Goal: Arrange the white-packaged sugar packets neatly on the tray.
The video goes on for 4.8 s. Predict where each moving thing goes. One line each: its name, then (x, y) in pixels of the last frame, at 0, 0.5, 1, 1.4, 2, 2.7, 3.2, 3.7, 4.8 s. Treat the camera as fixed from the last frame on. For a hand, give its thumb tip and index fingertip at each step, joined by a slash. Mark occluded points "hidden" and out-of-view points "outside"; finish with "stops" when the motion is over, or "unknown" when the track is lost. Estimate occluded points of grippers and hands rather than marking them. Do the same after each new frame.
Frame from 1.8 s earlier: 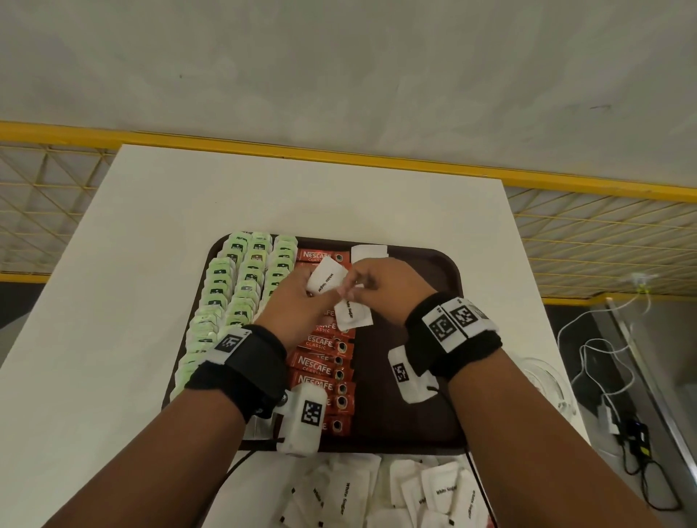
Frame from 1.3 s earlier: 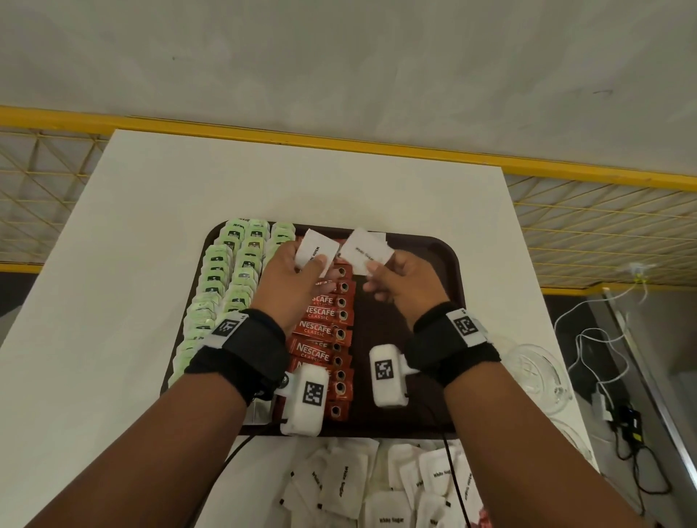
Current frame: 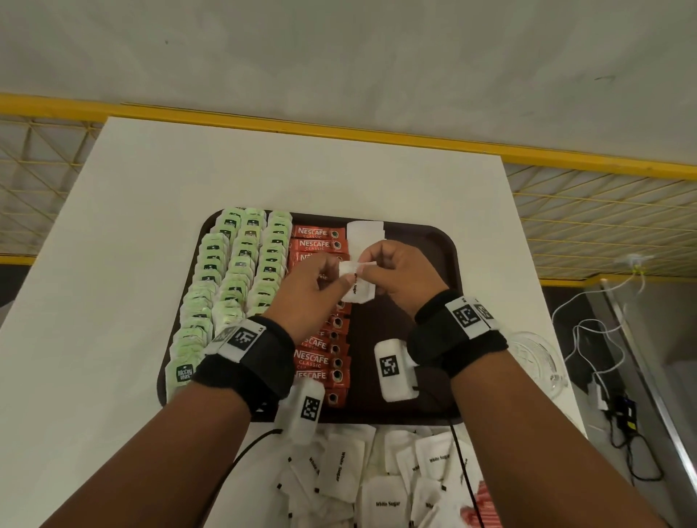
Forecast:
white sugar packet: (357, 281) (376, 273) (368, 271) (368, 272) (368, 272) (368, 272) (368, 272) (368, 272) hidden
bunch of white sugar packets: hidden hidden hidden hidden (336, 458) (315, 471) (353, 425) (332, 335) (313, 301)
white sugar packet: hidden hidden hidden hidden hidden hidden hidden (371, 317) (368, 280)
left hand: (349, 273)/(344, 275) (327, 277)/(329, 274) (309, 286)/(311, 287) (314, 400)/(307, 403) (335, 486)/(282, 460) (317, 499)/(301, 469) (362, 449)/(357, 411) (326, 338)/(321, 311) (305, 299)/(301, 283)
right hand: (359, 269)/(360, 265) (387, 272)/(386, 269) (380, 264)/(394, 255) (372, 409)/(377, 399) (380, 525)/(376, 459) outside/(389, 500) (368, 467)/(378, 414) (363, 335)/(371, 329) (378, 269)/(395, 270)

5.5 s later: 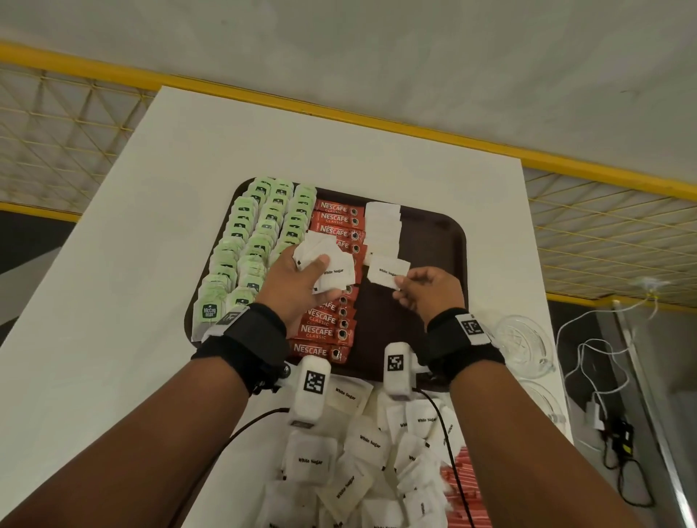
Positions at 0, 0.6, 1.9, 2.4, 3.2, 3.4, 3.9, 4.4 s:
bunch of white sugar packets: (326, 262) (326, 265) (323, 271) (323, 273) (315, 280) stops
white sugar packet: (388, 271) (376, 262) hidden (380, 271) hidden hidden hidden hidden
white sugar packet: hidden hidden (338, 282) (402, 287) (378, 277) (378, 276) hidden hidden
white sugar packet: hidden hidden hidden hidden hidden hidden (358, 276) (381, 285)
left hand: (327, 258)/(320, 247) (324, 261)/(322, 248) (330, 274)/(326, 256) (328, 272)/(323, 256) (312, 269)/(315, 264) (313, 274)/(317, 264) (329, 274)/(323, 262) (312, 279)/(315, 263)
right hand: (396, 279)/(403, 277) (369, 246)/(379, 250) (349, 260)/(360, 266) (400, 285)/(396, 272) (377, 280)/(382, 266) (375, 278)/(389, 254) (368, 275)/(375, 275) (388, 269)/(390, 268)

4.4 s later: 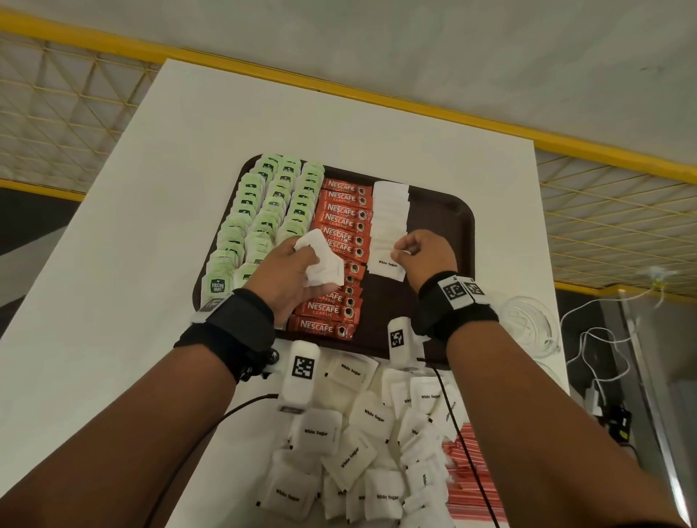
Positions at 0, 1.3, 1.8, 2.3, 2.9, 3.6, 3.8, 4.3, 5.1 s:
bunch of white sugar packets: (320, 259) (349, 267) (326, 262) (336, 274) (330, 276) hidden hidden hidden hidden
white sugar packet: hidden (377, 253) (384, 278) hidden hidden hidden hidden hidden hidden
white sugar packet: hidden hidden hidden (350, 273) (382, 284) hidden hidden hidden hidden
left hand: (319, 256)/(322, 241) (346, 267)/(344, 249) (318, 261)/(314, 245) (338, 272)/(332, 259) (323, 272)/(331, 257) (347, 286)/(350, 271) (345, 286)/(346, 275) (330, 333)/(334, 325) (297, 499)/(290, 440)
right hand: (395, 249)/(398, 248) (383, 250)/(388, 249) (383, 263)/(387, 261) (357, 258)/(366, 263) (384, 275)/(394, 267) (383, 288)/(389, 285) (392, 283)/(397, 281) (381, 296)/(395, 302) (371, 509)/(369, 461)

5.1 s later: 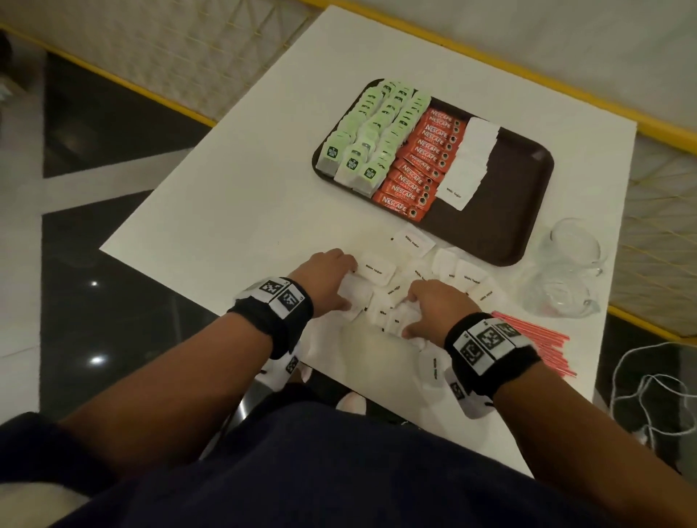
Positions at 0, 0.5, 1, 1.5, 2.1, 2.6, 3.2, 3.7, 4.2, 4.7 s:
bunch of white sugar packets: (354, 292) (356, 295) (354, 289) (355, 274) (400, 224) (418, 173) (407, 160) (427, 175) (414, 178) (416, 176)
white sugar packet: (404, 318) (398, 317) (394, 317) (401, 300) (423, 241) (441, 192) (452, 201) hidden hidden hidden
white sugar packet: hidden hidden hidden hidden hidden hidden hidden (443, 186) (449, 206) hidden
left hand: (350, 306)/(354, 270) (351, 305)/(346, 282) (349, 304)/(345, 283) (362, 279)/(352, 273) (411, 234)/(403, 217) (422, 174)/(418, 166) (409, 155)/(403, 153) (433, 176)/(427, 170) (409, 177)/(416, 171) (426, 189)/(416, 173)
right hand: (403, 331)/(409, 303) (399, 332)/(397, 299) (404, 327)/(397, 306) (396, 300)/(400, 281) (399, 248)/(416, 224) (439, 198)/(441, 193) (461, 201)/(470, 200) (440, 185)/(449, 191) (457, 204)/(472, 200) (434, 181)/(443, 188)

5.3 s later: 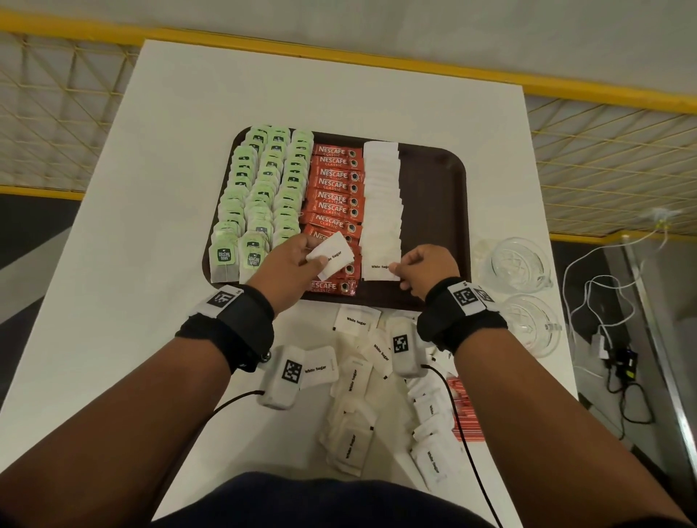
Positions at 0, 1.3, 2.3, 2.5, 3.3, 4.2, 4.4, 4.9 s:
bunch of white sugar packets: hidden (320, 362) (323, 367) (335, 364) (387, 313) (325, 266) (321, 266) (335, 266)
left hand: (324, 256)/(324, 247) (324, 372)/(315, 340) (332, 375)/(321, 361) (347, 374)/(334, 359) (401, 327)/(392, 294) (337, 274)/(321, 249) (332, 274)/(316, 249) (355, 280)/(342, 250)
right hand: (390, 262)/(401, 264) (416, 323)/(416, 316) (423, 413)/(437, 368) (423, 410)/(434, 383) (390, 334)/(392, 310) (394, 285)/(400, 275) (390, 284)/(407, 268) (358, 267)/(369, 270)

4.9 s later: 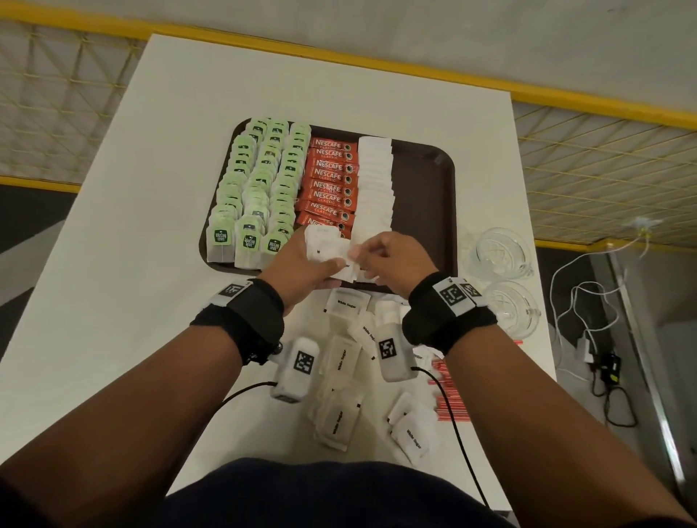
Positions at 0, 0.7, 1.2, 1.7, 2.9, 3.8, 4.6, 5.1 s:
bunch of white sugar packets: (328, 248) (321, 235) (344, 187) (337, 134) (347, 141) (351, 155) hidden hidden
white sugar packet: (345, 261) (369, 270) stops
left hand: (346, 261)/(335, 233) (331, 247)/(329, 224) (359, 202)/(357, 183) (340, 137)/(340, 131) (350, 148)/(356, 144) (351, 162)/(353, 152) (348, 167)/(347, 162) (354, 220)/(354, 225)
right hand: (349, 249)/(360, 254) (373, 264)/(382, 254) (363, 207)/(372, 208) (419, 155)/(422, 153) (421, 167)/(423, 166) (410, 143)/(422, 148) (413, 169)/(417, 172) (389, 185)/(400, 186)

